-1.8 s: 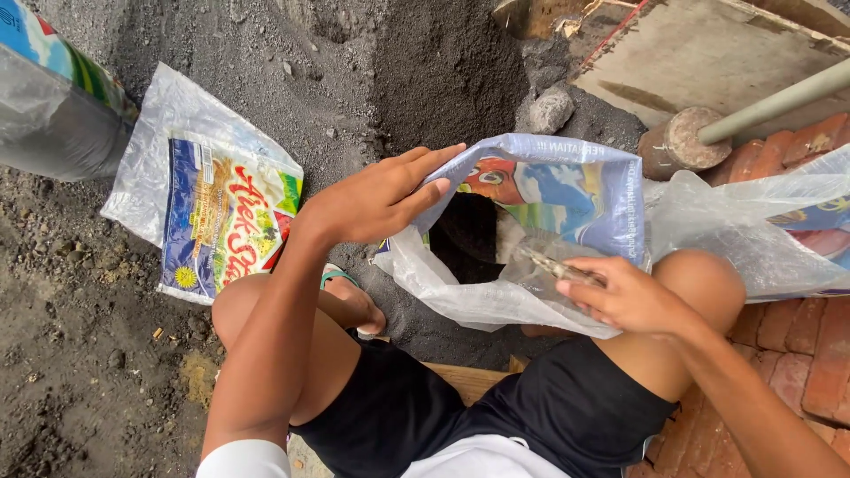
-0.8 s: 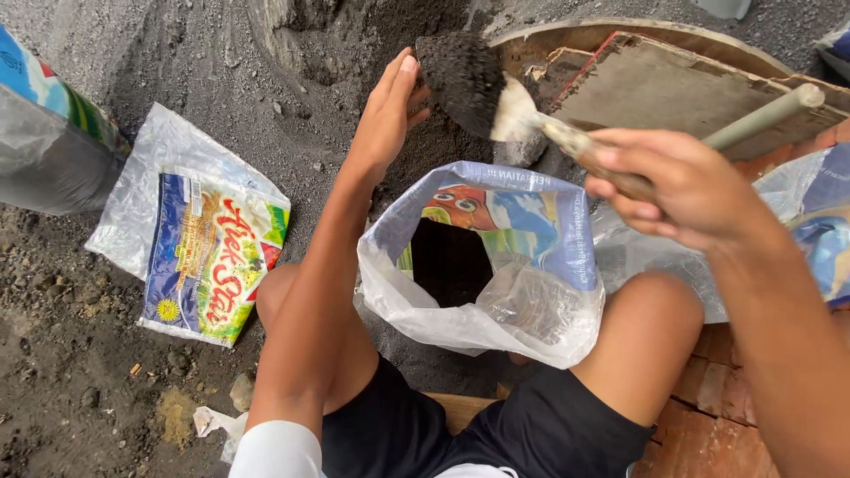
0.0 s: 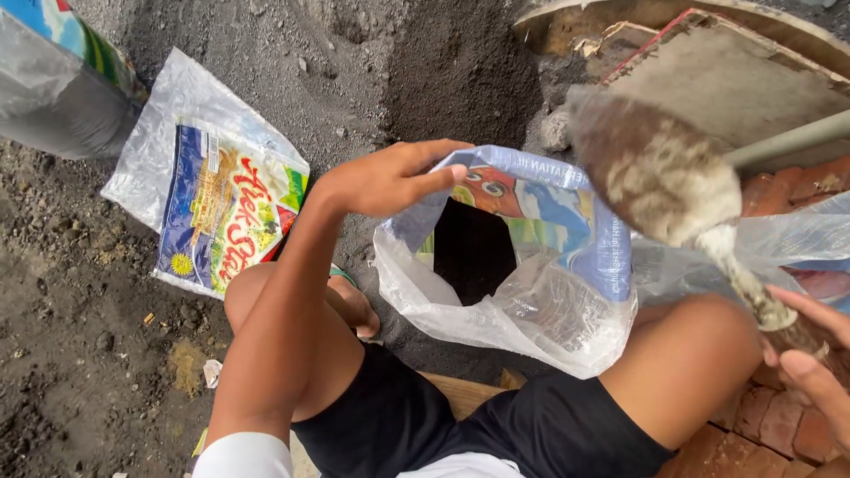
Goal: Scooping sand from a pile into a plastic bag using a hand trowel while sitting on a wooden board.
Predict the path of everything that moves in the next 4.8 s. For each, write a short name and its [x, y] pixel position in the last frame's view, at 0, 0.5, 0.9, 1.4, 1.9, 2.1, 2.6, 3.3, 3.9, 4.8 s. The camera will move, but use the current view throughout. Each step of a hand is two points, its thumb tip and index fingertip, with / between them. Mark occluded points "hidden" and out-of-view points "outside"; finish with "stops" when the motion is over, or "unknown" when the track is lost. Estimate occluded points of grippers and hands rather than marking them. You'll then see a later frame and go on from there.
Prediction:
metal hand trowel with wooden handle: [697, 219] [485, 218] [485, 218] [489, 220] [480, 250] [478, 239] [486, 236] [476, 238] [476, 229] [483, 264]
open plastic sack with pale blue rim: [505, 259] [514, 260] [514, 269] [513, 265] [514, 271] [516, 247] [520, 256] [513, 257] [513, 257] [535, 258]
left hand: [464, 170]/[474, 147] [499, 184]/[506, 147] [495, 214]/[499, 174] [484, 216]/[494, 192] [481, 204]/[492, 200] [489, 199]/[494, 194] [510, 203]/[513, 185] [449, 169]/[424, 154] [453, 163]/[431, 153] [488, 207]/[461, 219]
right hand: [782, 347]/[770, 286] [516, 247]/[510, 243] [494, 242]/[498, 249] [496, 250]/[495, 237] [453, 290]/[462, 262] [402, 281]/[400, 262] [487, 280]/[489, 270] [500, 272]/[504, 274] [489, 270]/[494, 270] [482, 295]/[502, 297]

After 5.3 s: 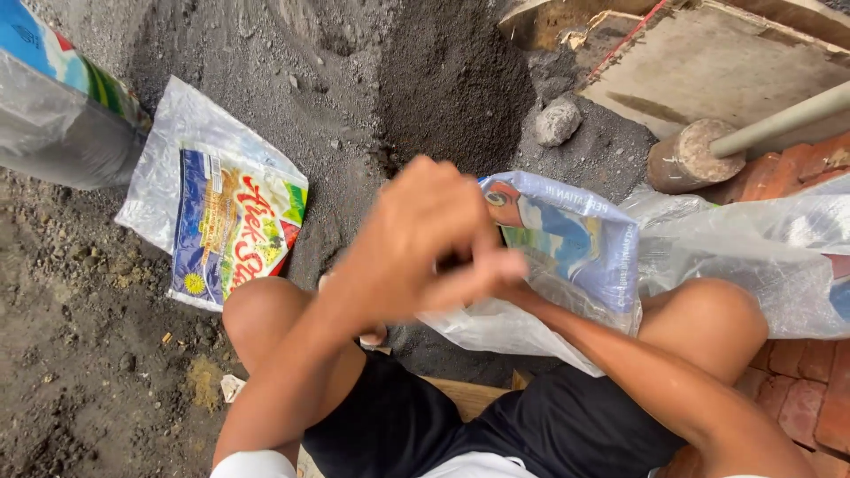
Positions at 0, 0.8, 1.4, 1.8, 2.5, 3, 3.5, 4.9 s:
metal hand trowel with wooden handle: [478, 262] [476, 253] [465, 224] [457, 255] [465, 268] [473, 258] [574, 276] [671, 156]
open plastic sack with pale blue rim: [551, 266] [551, 266] [551, 266] [518, 257] [514, 271] [511, 274] [511, 278] [511, 270]
left hand: [525, 265]/[476, 263] outside/[621, 442] [485, 237]/[451, 182] [439, 232]/[421, 243] [439, 259]/[423, 271] [432, 225]/[424, 242] [465, 158]/[462, 175] [445, 232]/[458, 180]
right hand: [472, 286]/[490, 272] [472, 275]/[494, 273] [482, 259]/[490, 240] [459, 285]/[473, 266] [462, 280]/[467, 285] [485, 283]/[483, 279] [644, 351]/[618, 303] [753, 266]/[737, 218]

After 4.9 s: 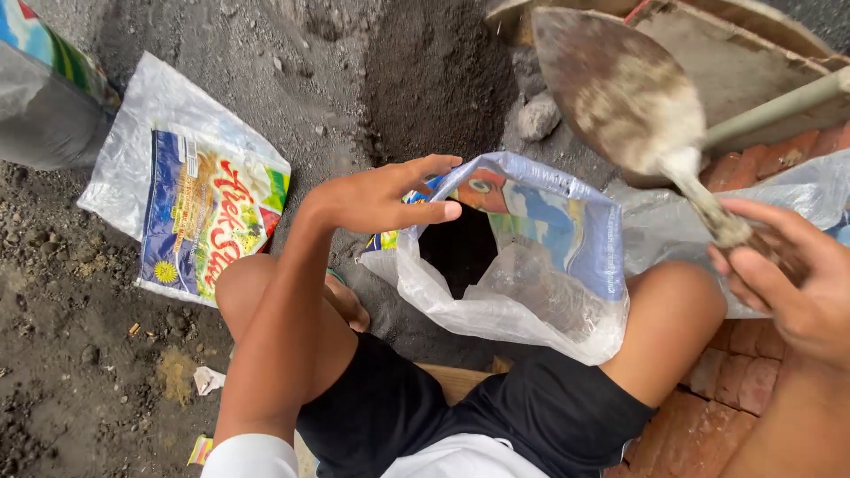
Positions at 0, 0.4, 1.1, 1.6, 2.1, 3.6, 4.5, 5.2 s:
metal hand trowel with wooden handle: [664, 146] [568, 261] [480, 206] [491, 248] [480, 246] [508, 261] [647, 300] outside
open plastic sack with pale blue rim: [511, 255] [530, 255] [530, 255] [526, 253] [524, 243] [527, 258] stops
left hand: [455, 212]/[464, 165] [510, 256]/[496, 232] [521, 345]/[493, 299] [436, 224]/[409, 235] [442, 207]/[425, 229] [430, 233]/[404, 243] [514, 129]/[543, 123] [431, 86]/[405, 52]
right hand: [738, 249]/[722, 206] [629, 313]/[603, 276] [495, 227]/[491, 240] [509, 279]/[514, 279] [490, 273]/[500, 262] [554, 305]/[533, 278] [755, 409]/[687, 340] [538, 32]/[557, 4]

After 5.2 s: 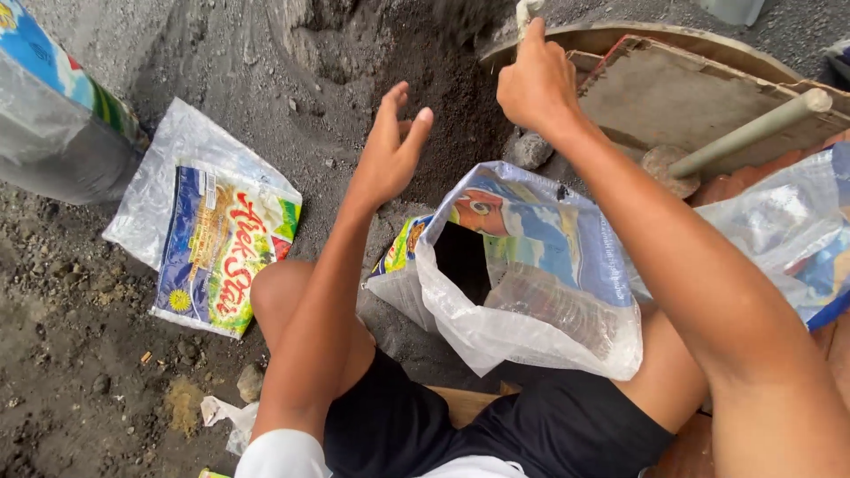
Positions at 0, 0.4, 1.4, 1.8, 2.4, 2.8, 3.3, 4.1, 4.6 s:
metal hand trowel with wooden handle: [529, 13] [599, 112] [582, 275] [529, 265] [479, 255] [472, 262] [449, 278] [444, 277] [454, 271]
open plastic sack with pale blue rim: [518, 268] [518, 268] [508, 259] [513, 257] [510, 263] [511, 265] [507, 259] [490, 254] [492, 270]
left hand: [426, 109]/[404, 82] [453, 174]/[431, 186] [426, 190]/[405, 207] [450, 203]/[432, 220] [451, 214]/[435, 225] [458, 219]/[442, 231] [457, 216]/[445, 229] [439, 209]/[429, 223] [437, 203]/[428, 214]
right hand: [520, 64]/[535, 41] [643, 193]/[644, 140] [671, 345]/[642, 295] [496, 257]/[494, 247] [477, 290]/[486, 267] [462, 282]/[481, 270] [438, 286]/[455, 278] [433, 287]/[449, 276] [456, 290]/[461, 271]

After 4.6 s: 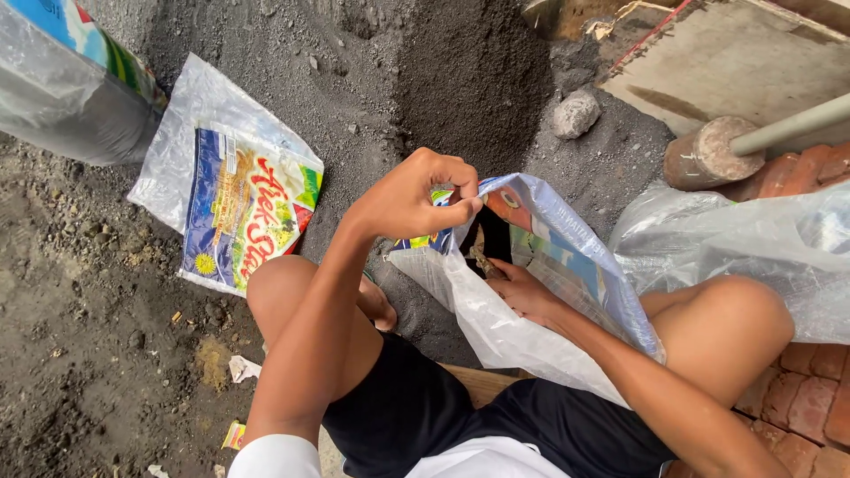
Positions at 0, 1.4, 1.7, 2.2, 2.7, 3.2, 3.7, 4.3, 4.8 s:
metal hand trowel with wooden handle: [481, 258] [659, 185] outside [721, 212] [581, 276] [505, 231] [494, 269] [478, 283] [460, 267]
open plastic sack with pale blue rim: [531, 281] [549, 290] [549, 290] [546, 282] [541, 277] [540, 283] [547, 274] [554, 273] [535, 273]
left hand: [472, 204]/[461, 216] [488, 106]/[501, 56] [491, 123]/[465, 73] [498, 220]/[457, 222] [488, 193]/[458, 205] [490, 218]/[472, 225] [476, 219]/[455, 229] [482, 220]/[463, 230] [474, 218]/[455, 228]
right hand: [483, 278]/[487, 257] [775, 307]/[685, 243] [682, 15]/[697, 12] [817, 370]/[777, 269] [660, 338]/[618, 295] [516, 261]/[522, 243] [499, 298]/[505, 287] [486, 311]/[491, 299] [463, 281]/[469, 275]

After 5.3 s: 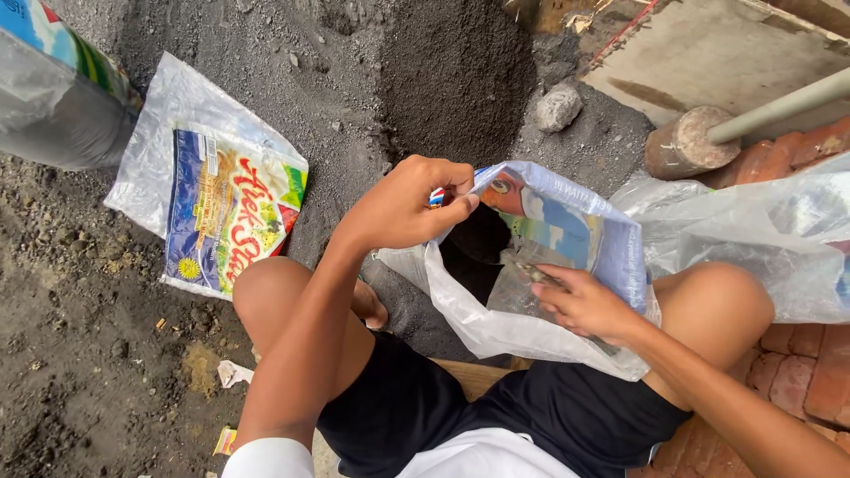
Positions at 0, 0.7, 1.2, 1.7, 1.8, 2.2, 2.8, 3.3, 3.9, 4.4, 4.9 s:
metal hand trowel with wooden handle: [511, 259] [675, 282] outside [669, 42] [686, 30] [655, 158] [516, 240] [488, 215] [478, 236] [471, 242] [464, 249]
open plastic sack with pale blue rim: [534, 268] [541, 278] [541, 278] [533, 270] [542, 271] [546, 267] [543, 260] [531, 267] [538, 256] [520, 251] [537, 250]
left hand: [468, 200]/[455, 213] [548, 149]/[582, 135] [501, 13]/outside [471, 162]/[490, 140] [478, 211]/[489, 146] [469, 198]/[463, 194] [484, 190]/[460, 199] [480, 213]/[456, 219] [484, 208]/[461, 217] [440, 249]/[404, 256] [459, 221]/[423, 235]
right hand: [541, 291]/[526, 269] [813, 390]/[741, 332] [603, 45]/outside [677, 136]/[688, 92] [685, 136]/[703, 89] [777, 246]/[731, 198] [553, 272]/[541, 255] [485, 238]/[491, 221] [491, 262]/[491, 242] [480, 243]/[481, 222] [491, 278]/[483, 258]

